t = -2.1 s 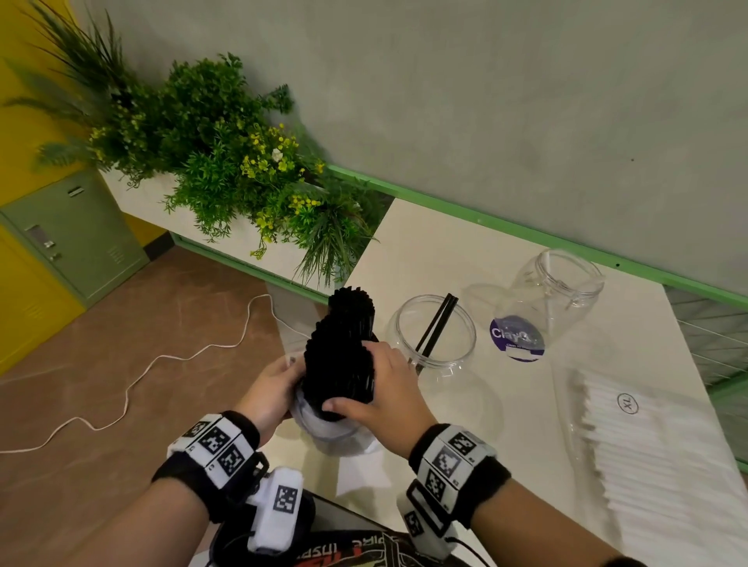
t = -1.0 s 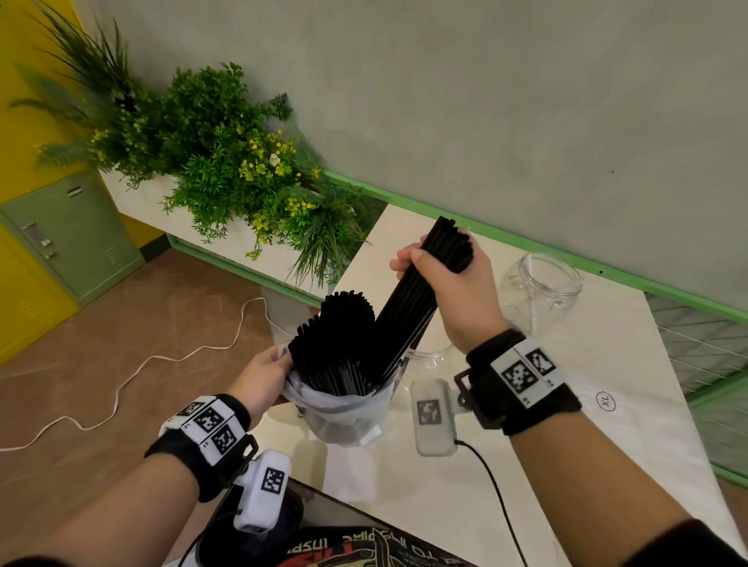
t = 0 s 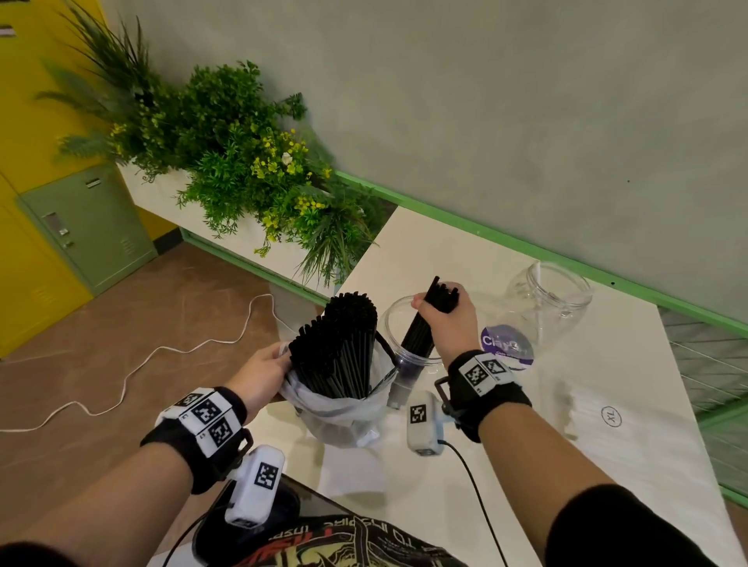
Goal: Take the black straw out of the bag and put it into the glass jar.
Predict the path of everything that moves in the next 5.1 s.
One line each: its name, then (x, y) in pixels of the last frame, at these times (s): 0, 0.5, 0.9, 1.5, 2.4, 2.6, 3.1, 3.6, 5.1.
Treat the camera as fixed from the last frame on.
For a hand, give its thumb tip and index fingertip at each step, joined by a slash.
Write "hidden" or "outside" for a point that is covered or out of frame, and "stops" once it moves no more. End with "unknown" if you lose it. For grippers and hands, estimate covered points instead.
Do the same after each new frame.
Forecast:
bunch of black straws: hidden hidden hidden hidden hidden hidden (368, 355) (381, 334) (438, 284)
left hand: (295, 356)/(307, 362) (293, 352)/(311, 356) (291, 355)/(304, 349) (289, 360)/(302, 352) (293, 354)/(309, 357) (298, 328)/(313, 346) (302, 326)/(315, 344) (295, 322)/(307, 335) (313, 317)/(316, 333)
right hand: (417, 302)/(431, 291) (415, 300)/(405, 287) (436, 292)/(423, 275) (429, 283)/(426, 282) (318, 381)/(374, 292) (321, 376)/(373, 299) (337, 354)/(359, 341) (375, 307)/(369, 285) (467, 215)/(476, 196)

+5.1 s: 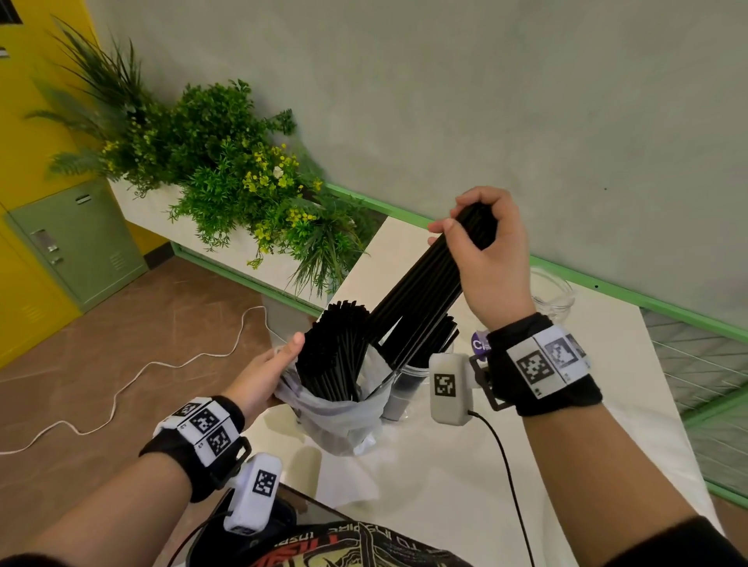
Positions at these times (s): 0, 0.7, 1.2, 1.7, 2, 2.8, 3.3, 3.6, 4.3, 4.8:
bunch of black straws: (425, 288) (426, 321) (405, 348) hidden hidden hidden hidden hidden hidden hidden
left hand: (307, 323)/(310, 340) (301, 330)/(309, 345) (297, 330)/(308, 345) (300, 330)/(307, 346) (298, 330)/(306, 344) (297, 330)/(305, 343) (295, 331)/(305, 342) (296, 334)/(303, 343) (297, 339)/(308, 347) (300, 343)/(312, 349)
right hand: (450, 223)/(458, 205) (459, 281)/(456, 270) (403, 329)/(396, 315) (426, 320)/(426, 302) (452, 314)/(440, 295) (378, 313)/(383, 306) (406, 297)/(415, 295) (409, 294)/(409, 285) (395, 294)/(407, 272) (319, 372)/(362, 301)

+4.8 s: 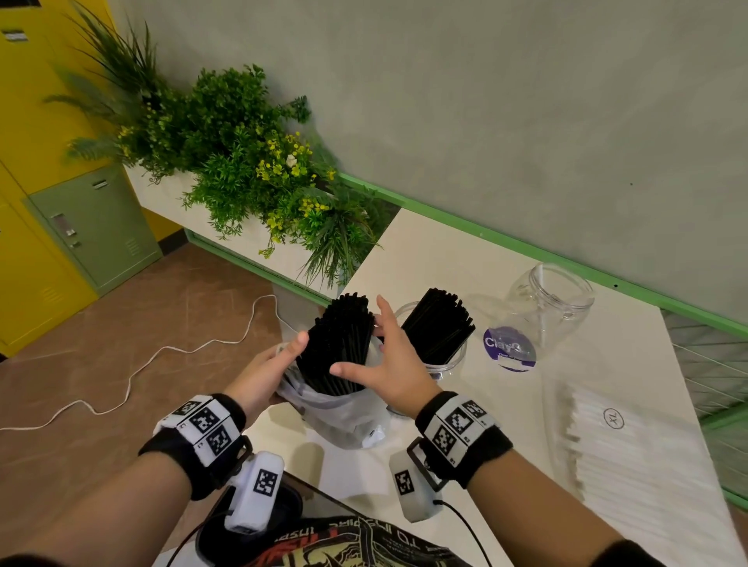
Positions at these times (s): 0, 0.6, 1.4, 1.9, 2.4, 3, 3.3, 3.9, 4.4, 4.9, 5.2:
bunch of black straws: hidden (357, 357) (366, 350) (389, 319) (411, 295) (464, 301) (466, 303) (418, 333) (417, 339) hidden hidden
right hand: (329, 367)/(375, 296) (335, 367)/(354, 328) (349, 346)/(355, 332) (393, 284)/(383, 257) (422, 240)/(425, 219) (505, 247)/(515, 226) (511, 259)/(522, 239) (426, 298)/(424, 289) (423, 312)/(421, 287) (443, 319)/(458, 288) (444, 312)/(448, 285)

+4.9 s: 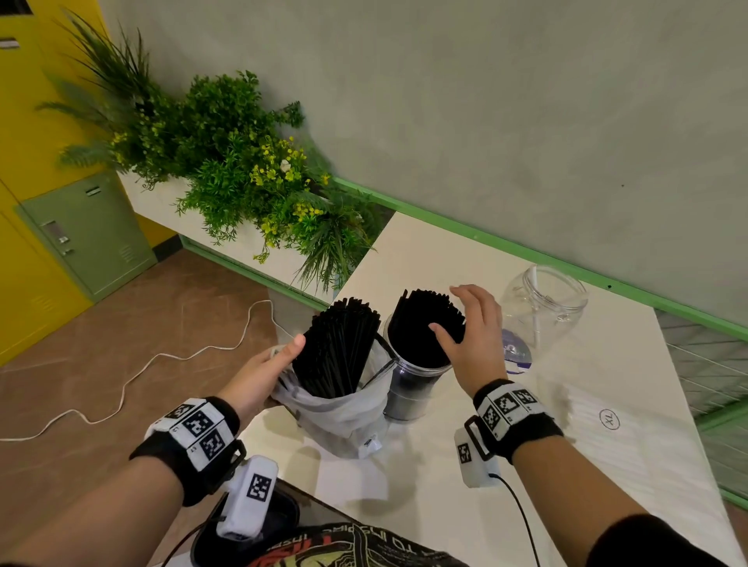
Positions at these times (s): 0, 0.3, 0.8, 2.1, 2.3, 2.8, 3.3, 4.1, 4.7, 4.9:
right hand: (437, 322)/(451, 290) (438, 315)/(442, 287) (391, 301)/(399, 304) (427, 283)/(427, 282) (429, 284)/(419, 282) (426, 329)/(433, 287) (384, 320)/(385, 280) (416, 284)/(408, 275) (398, 329)/(393, 302) (406, 302)/(410, 296)

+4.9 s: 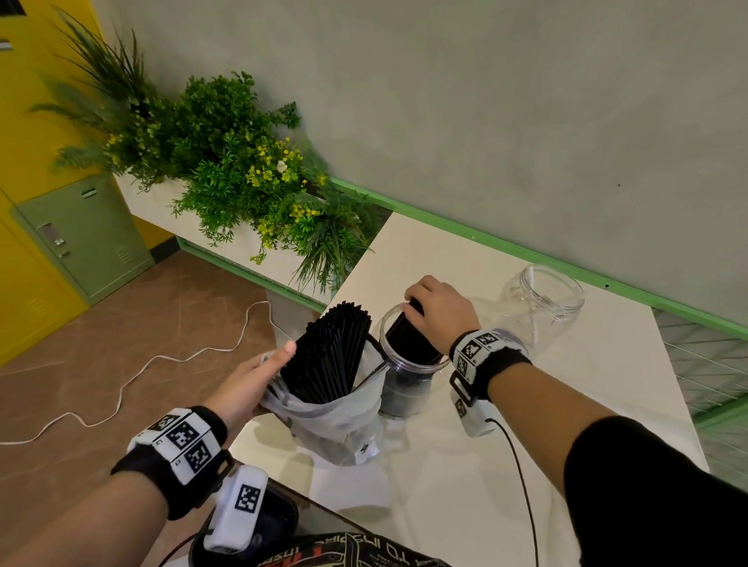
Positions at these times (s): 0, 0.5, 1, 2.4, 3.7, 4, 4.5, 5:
plastic bag of black straws: (326, 403) (323, 406) (312, 415) (319, 409) (336, 405) (336, 408) (337, 409) (344, 409)
bunch of black straws: hidden hidden hidden hidden hidden (366, 372) (370, 370) (378, 353)
left hand: (294, 343)/(300, 347) (290, 345)/(302, 355) (275, 374)/(294, 367) (297, 351)/(318, 361) (299, 341)/(320, 356) (305, 338)/(325, 355) stops
right hand: (403, 303)/(407, 297) (375, 330)/(380, 305) (344, 393)/(353, 372) (320, 428)/(353, 338) (346, 363)/(364, 352) (338, 367)/(357, 336) (341, 375)/(365, 344) (367, 330)/(378, 306)

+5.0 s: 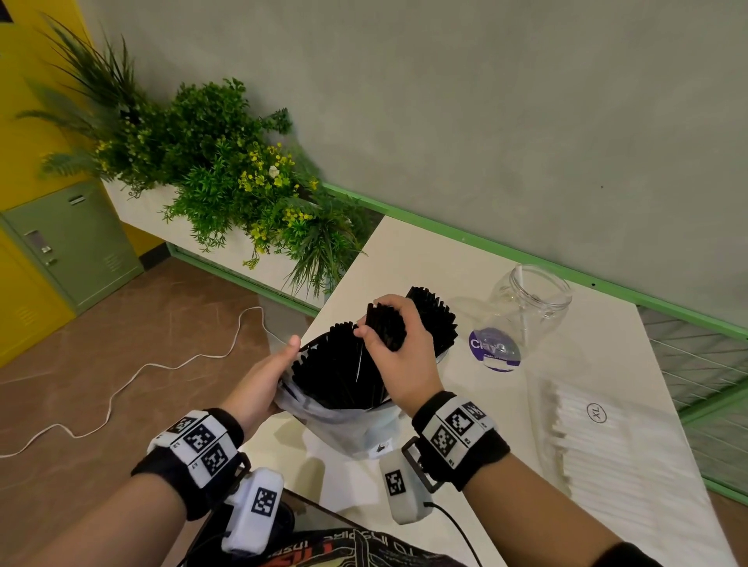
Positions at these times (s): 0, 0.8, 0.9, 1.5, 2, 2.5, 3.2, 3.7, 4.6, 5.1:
bunch of black straws: (374, 351) (379, 339) (384, 333) (435, 298) (453, 301) (405, 334) hidden hidden hidden hidden
right hand: (363, 329)/(373, 305) (374, 299)/(370, 279) (379, 288)/(378, 269) (461, 235)/(470, 212) (497, 253)/(511, 233) (401, 308)/(403, 296) (419, 328)/(415, 301) (377, 312)/(392, 284) (442, 306)/(441, 283) (382, 315)/(394, 286)

